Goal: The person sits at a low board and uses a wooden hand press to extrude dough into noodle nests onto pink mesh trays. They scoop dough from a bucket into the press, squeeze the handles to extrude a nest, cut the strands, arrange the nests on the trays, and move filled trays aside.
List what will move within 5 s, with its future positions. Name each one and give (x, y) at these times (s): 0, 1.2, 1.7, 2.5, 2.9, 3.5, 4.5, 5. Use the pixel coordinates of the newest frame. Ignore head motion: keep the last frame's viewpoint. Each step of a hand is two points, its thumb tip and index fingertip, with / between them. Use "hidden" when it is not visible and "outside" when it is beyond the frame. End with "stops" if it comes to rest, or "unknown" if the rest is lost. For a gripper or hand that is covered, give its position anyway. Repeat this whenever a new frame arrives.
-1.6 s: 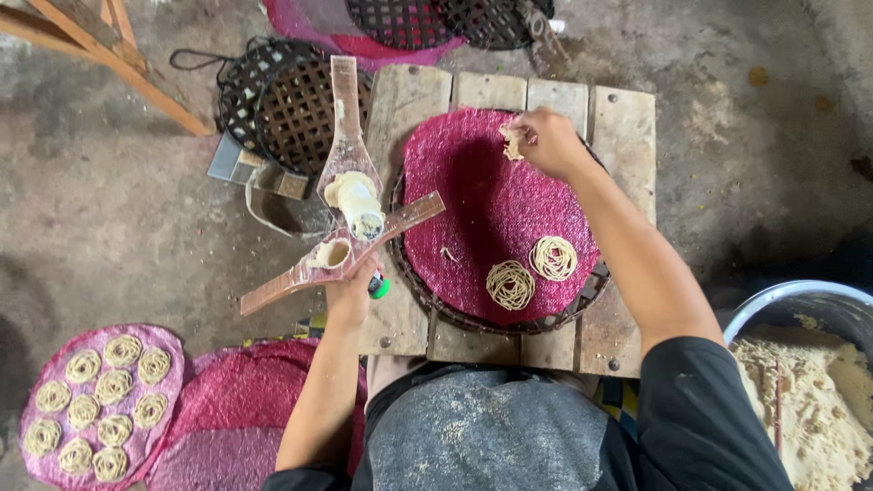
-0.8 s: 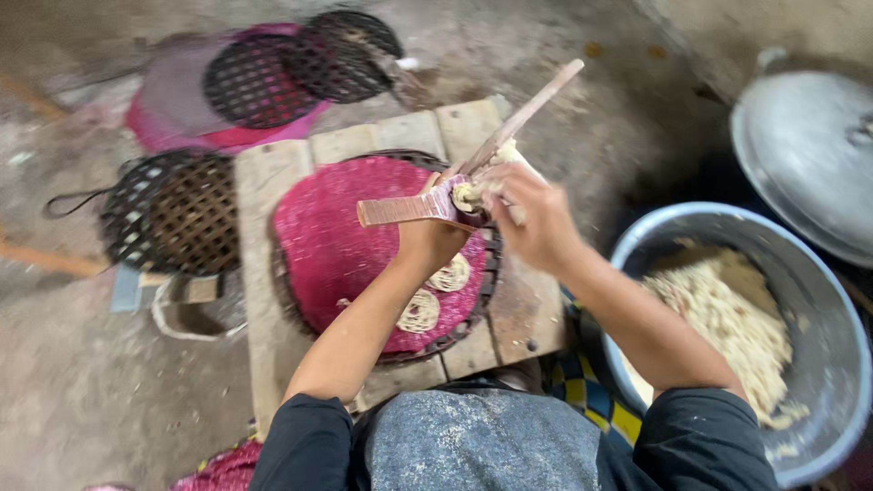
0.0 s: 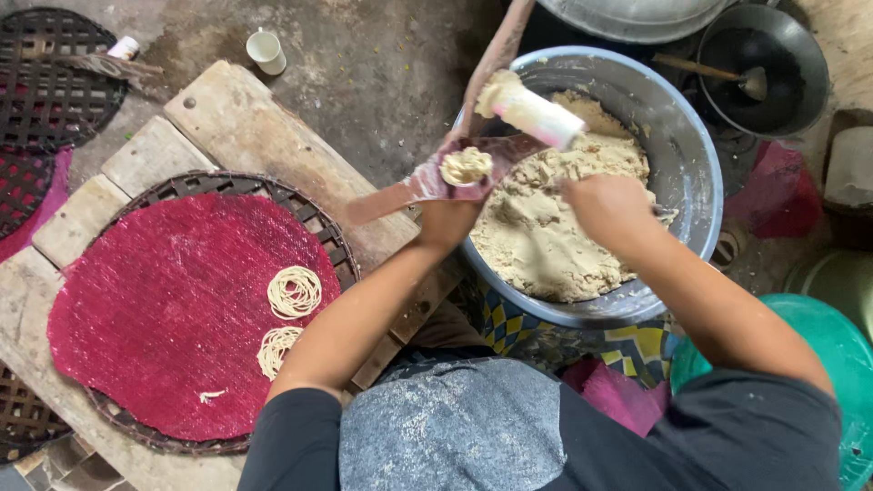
wooden hand press: (471, 153) (520, 166) (509, 152) (507, 161) (505, 150) (520, 106) (474, 150) (207, 360)
wooden dough stick: (652, 209) (631, 180) (662, 172) (666, 178) (622, 181) (552, 184) hidden hidden
left hand: (498, 173)/(482, 145) (525, 200)/(523, 148) (525, 190)/(532, 127) (504, 184)/(514, 132) (511, 167)/(509, 116) (526, 128)/(518, 61) (446, 228)/(463, 215) (266, 340)/(233, 325)
right hand: (574, 195)/(575, 193) (570, 192)/(569, 186) (617, 198)/(624, 189) (639, 186)/(650, 179) (582, 177)/(577, 174) (549, 203)/(548, 169) (555, 89)/outside (232, 411)/(115, 425)

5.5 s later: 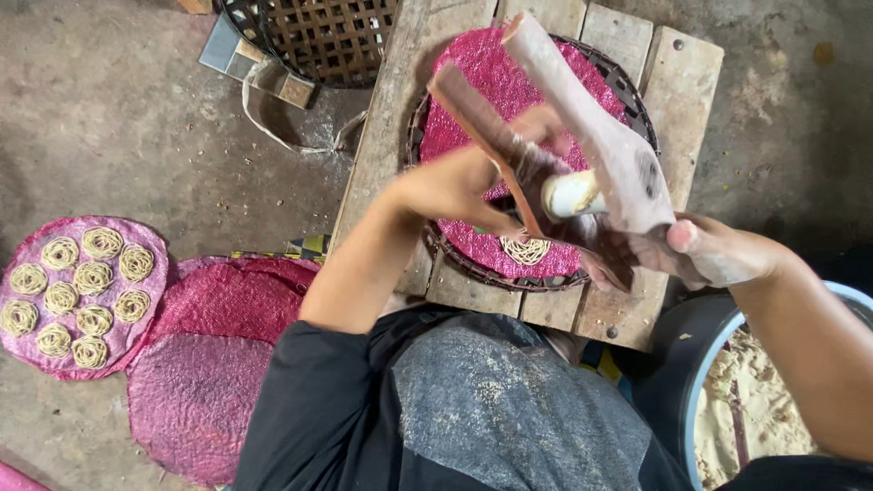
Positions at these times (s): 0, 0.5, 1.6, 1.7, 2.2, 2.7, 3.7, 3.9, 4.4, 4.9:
wooden hand press: (580, 184) (525, 171) (534, 153) (535, 156) (545, 139) (486, 102) (512, 88) (515, 81) (554, 141) (576, 151)
left hand: (533, 239)/(590, 128) (393, 74)/(422, 91) (422, 70)/(492, 84) (449, 99)/(494, 138) (442, 111)/(468, 90) (345, 11)/(395, 26) (437, 29)/(481, 74) (441, 77)/(455, 78) (433, 31)/(498, 34) (465, 54)/(503, 87)
right hand: (661, 228)/(607, 219) (583, 196)/(578, 242) (580, 185)/(566, 199) (585, 191)/(572, 196) (588, 183)/(561, 195) (535, 120)/(550, 177) (560, 107)/(567, 137) (556, 106)/(557, 118) (612, 156)/(581, 188) (617, 171)/(623, 206)

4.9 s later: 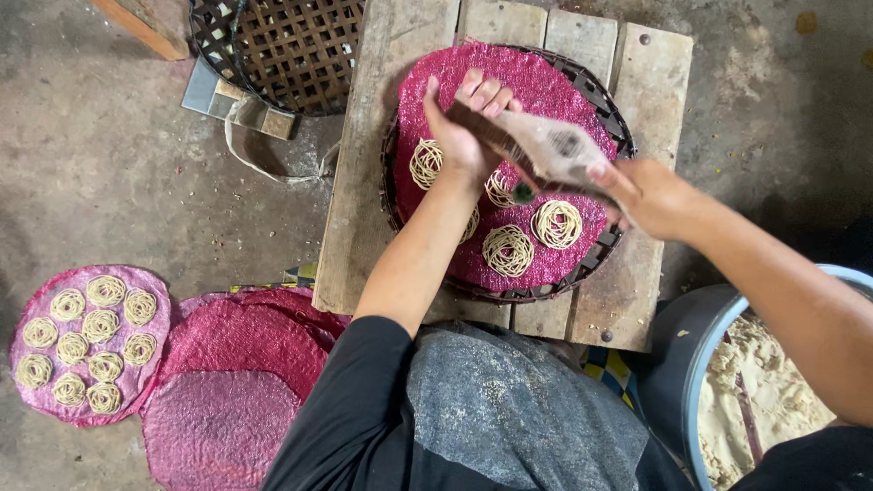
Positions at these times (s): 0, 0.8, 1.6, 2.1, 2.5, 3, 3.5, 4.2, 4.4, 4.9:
wooden hand press: (548, 150) (559, 136) (693, 163) (731, 209) (641, 293) (712, 460) (769, 414) (770, 349) (770, 381) (756, 362)
woven tray with pink mesh: (507, 170) (507, 170) (502, 168) (504, 154) (504, 198) stops
left hand: (427, 68)/(467, 96) (489, 86)/(530, 116) (414, 237)/(360, 203) (394, 77)/(402, 61) (614, 327)/(667, 291) (661, 388)/(714, 369) (681, 399)/(685, 401) (729, 384)/(782, 330) (724, 415)/(822, 340) (730, 397)/(785, 305)
right hand: (591, 166)/(604, 199) (604, 162)/(603, 181) (739, 230)/(677, 227) (753, 282)/(689, 261) (658, 358)/(697, 319) outside outside outside outside (800, 372)/(819, 366)

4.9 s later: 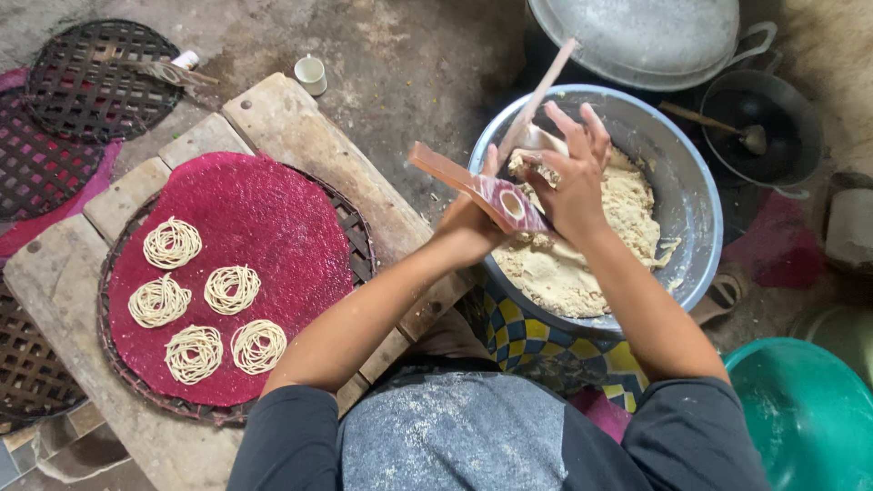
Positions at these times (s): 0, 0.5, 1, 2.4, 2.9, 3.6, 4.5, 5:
wooden hand press: (507, 191) (503, 187) (493, 177) (503, 180) (512, 178) (512, 137) (372, 220) (297, 290)
wooden dough stick: (586, 246) (583, 243) (580, 242) (691, 221) (616, 220) (590, 208) hidden hidden
left hand: (522, 227)/(479, 144) (517, 219)/(513, 163) (513, 196)/(505, 183) (513, 214)/(513, 176) (519, 201)/(519, 154) (511, 166)/(486, 91) (384, 281)/(378, 234) (315, 308)/(299, 292)
right hand: (527, 171)/(529, 157) (510, 204)/(511, 198) (579, 248)/(585, 240) (633, 217)/(629, 207) (585, 217)/(578, 202) (583, 233)/(576, 213) (434, 152)/(379, 80) (322, 300)/(266, 249)

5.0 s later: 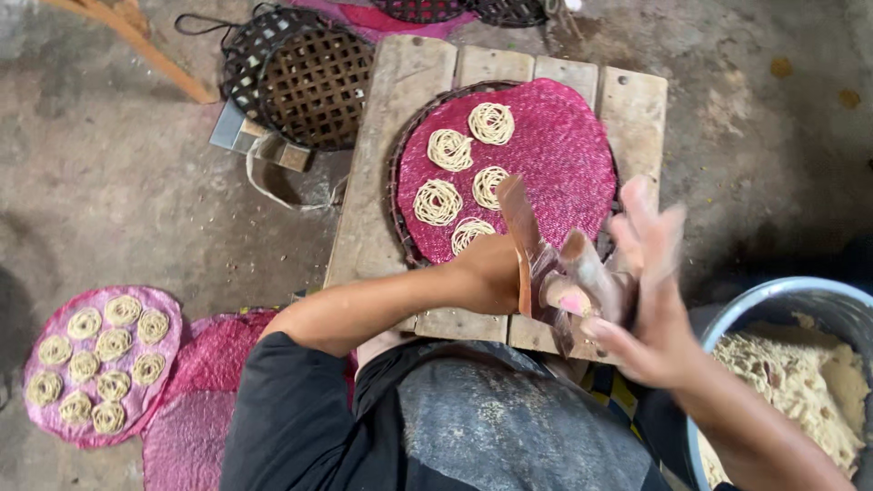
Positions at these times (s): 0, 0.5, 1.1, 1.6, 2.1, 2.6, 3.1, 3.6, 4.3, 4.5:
wooden hand press: (566, 286) (653, 208) (628, 190) (629, 183) (569, 189) (549, 222) (539, 220) (542, 214) (570, 207) (599, 216)
woven tray with pink mesh: (505, 184) (504, 190) (518, 206) (514, 204) (528, 215) stops
left hand: (549, 305)/(548, 280) (415, 240)/(380, 201) (437, 109)/(452, 84) (404, 204)/(386, 173) (440, 165)/(440, 131) (428, 134)/(467, 119) (441, 136)/(455, 138) (442, 129)/(461, 132) (470, 221)/(466, 188) (478, 265)/(455, 225)
right hand: (590, 320)/(605, 250) (631, 308)/(605, 240) (624, 282)/(602, 218) (624, 271)/(587, 216) (619, 268)/(559, 239) (620, 241)/(600, 263) (584, 245)/(590, 292) (589, 240)/(590, 277) (618, 247)/(592, 244) (645, 261)/(625, 249)

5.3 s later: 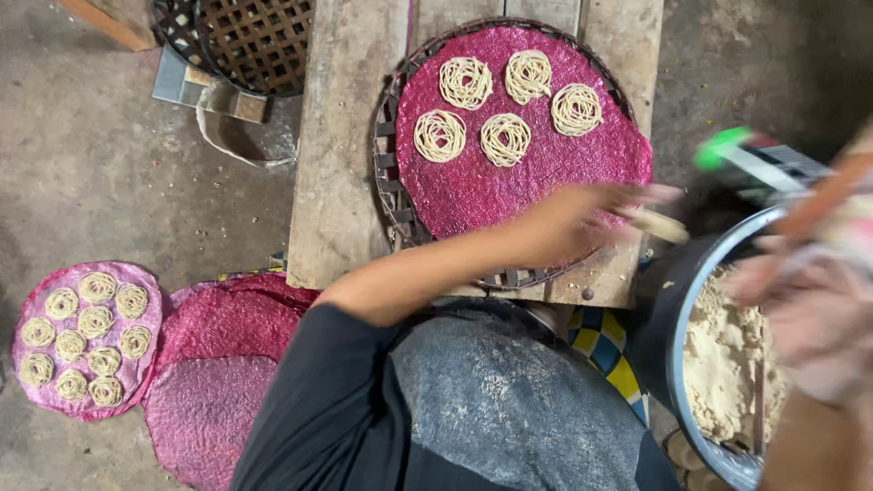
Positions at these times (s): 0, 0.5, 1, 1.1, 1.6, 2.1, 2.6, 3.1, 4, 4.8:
wooden hand press: (825, 225) (546, 190) (507, 162) (515, 147) (516, 135) (513, 135) (548, 211) (555, 203) (569, 184) (592, 157)
left hand: (635, 239)/(677, 191) (393, 56)/(506, 32) (372, 80)/(400, 89) (380, 67)/(411, 75) (376, 57)/(412, 60) (430, 119)/(470, 149) (408, 99)/(475, 92) (429, 104)/(466, 134) (494, 133)/(524, 169) (483, 42)/(512, 79)
right hand: outside/(761, 265) (618, 199)/(566, 236) (552, 174)/(573, 229) (556, 160)/(585, 214) (561, 147)/(594, 199) (554, 159)/(552, 159) (621, 211)/(593, 266) (605, 217)/(621, 270) (618, 209)/(609, 231) (637, 177)/(638, 213)

